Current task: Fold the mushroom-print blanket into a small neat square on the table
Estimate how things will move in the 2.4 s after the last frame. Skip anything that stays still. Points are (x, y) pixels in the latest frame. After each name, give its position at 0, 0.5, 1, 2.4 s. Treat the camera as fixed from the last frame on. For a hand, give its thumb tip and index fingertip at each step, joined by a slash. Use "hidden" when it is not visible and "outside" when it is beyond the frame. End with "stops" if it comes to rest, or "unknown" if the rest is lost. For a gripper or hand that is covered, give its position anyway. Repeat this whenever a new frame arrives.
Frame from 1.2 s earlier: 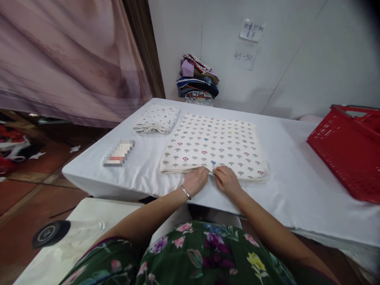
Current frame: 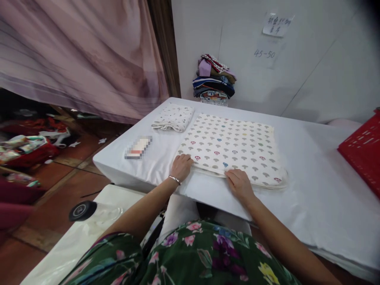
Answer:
left hand: (190, 163)/(192, 165) (199, 169)/(202, 170) (196, 168)/(201, 167) (217, 176)/(216, 177)
right hand: (228, 178)/(224, 174) (228, 178)/(224, 174) (228, 178)/(223, 175) (225, 161)/(220, 156)

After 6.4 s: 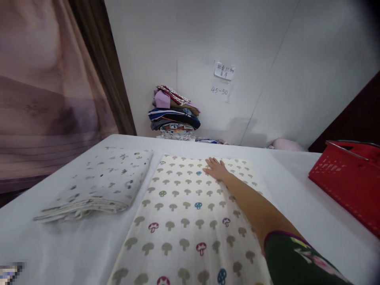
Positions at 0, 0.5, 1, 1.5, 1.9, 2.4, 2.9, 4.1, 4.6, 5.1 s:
cream mushroom-print blanket: (204, 207) (204, 207) (204, 207) (204, 207) (208, 204) (208, 203) (211, 203) (209, 205) stops
right hand: (204, 169)/(206, 161) (182, 174)/(186, 164) (182, 179)/(186, 167) outside/(334, 266) outside/(312, 283) outside/(303, 264) outside/(306, 266) outside outside outside

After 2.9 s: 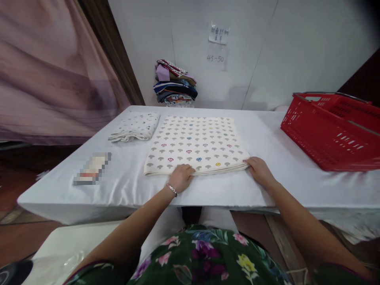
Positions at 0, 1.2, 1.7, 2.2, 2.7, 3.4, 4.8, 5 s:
left hand: (193, 175)/(195, 173) (212, 170)/(212, 170) (215, 170)/(213, 172) (215, 170)/(214, 173) (215, 171)/(215, 173) (215, 172)/(216, 172) stops
right hand: (251, 167)/(244, 162) (226, 172)/(226, 173) (226, 173)/(226, 174) (227, 174)/(227, 176) (229, 175)/(227, 176) (230, 174)/(228, 172) (236, 174)/(233, 173) (238, 175)/(234, 174)

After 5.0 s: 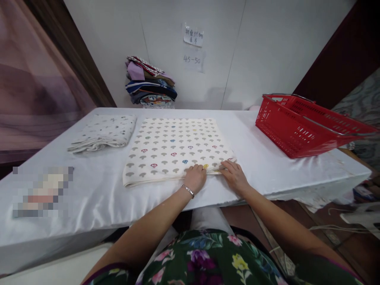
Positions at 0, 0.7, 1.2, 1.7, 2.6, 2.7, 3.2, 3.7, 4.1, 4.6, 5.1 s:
cream mushroom-print blanket: (179, 145) (180, 145) (188, 144) (189, 146) (186, 145) (186, 145) (185, 144) (182, 145) (177, 144) stops
left hand: (205, 173)/(204, 174) (204, 174)/(204, 174) (205, 176)/(205, 174) (165, 182)/(167, 178) (119, 189)/(119, 188) (119, 191)/(119, 190) (117, 196)/(119, 195) (122, 184)/(124, 182) (141, 182)/(137, 171) (150, 176)/(146, 165) (146, 171)/(142, 162)
right hand: (224, 173)/(220, 172) (224, 173)/(219, 172) (220, 177)/(215, 173) (219, 179)/(216, 174) (220, 180)/(216, 175) (220, 180)/(216, 175) (219, 180)/(214, 175) (219, 179)/(212, 176) (218, 179)/(211, 176) (217, 164)/(215, 159) (218, 161)/(221, 153)

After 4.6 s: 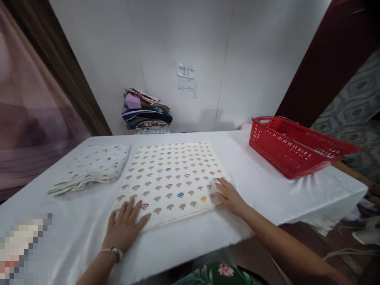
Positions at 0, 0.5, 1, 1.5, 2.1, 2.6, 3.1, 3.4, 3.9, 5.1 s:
left hand: (144, 217)/(140, 202) (140, 211)/(136, 199) (136, 206)/(131, 198) (160, 162)/(155, 155) (152, 152)/(146, 149) (165, 149)/(160, 145) (159, 152)/(154, 148) unknown
right hand: (219, 195)/(216, 188) (219, 190)/(221, 180) (217, 187)/(220, 177) (183, 157)/(187, 151) (189, 147)/(193, 143) (182, 147)/(184, 143) (191, 147)/(193, 143) unknown

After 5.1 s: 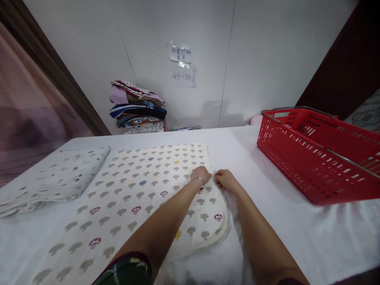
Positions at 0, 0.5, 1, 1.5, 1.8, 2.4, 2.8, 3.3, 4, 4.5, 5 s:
right hand: (215, 179)/(214, 179) (215, 178)/(214, 179) (215, 176)/(212, 175) (212, 178)/(213, 179) (213, 177)/(214, 177) (213, 174)/(214, 173) (211, 174)/(213, 173) (215, 173)/(215, 173) (215, 175)/(214, 176) (212, 172)/(214, 170) (212, 172)/(212, 169)

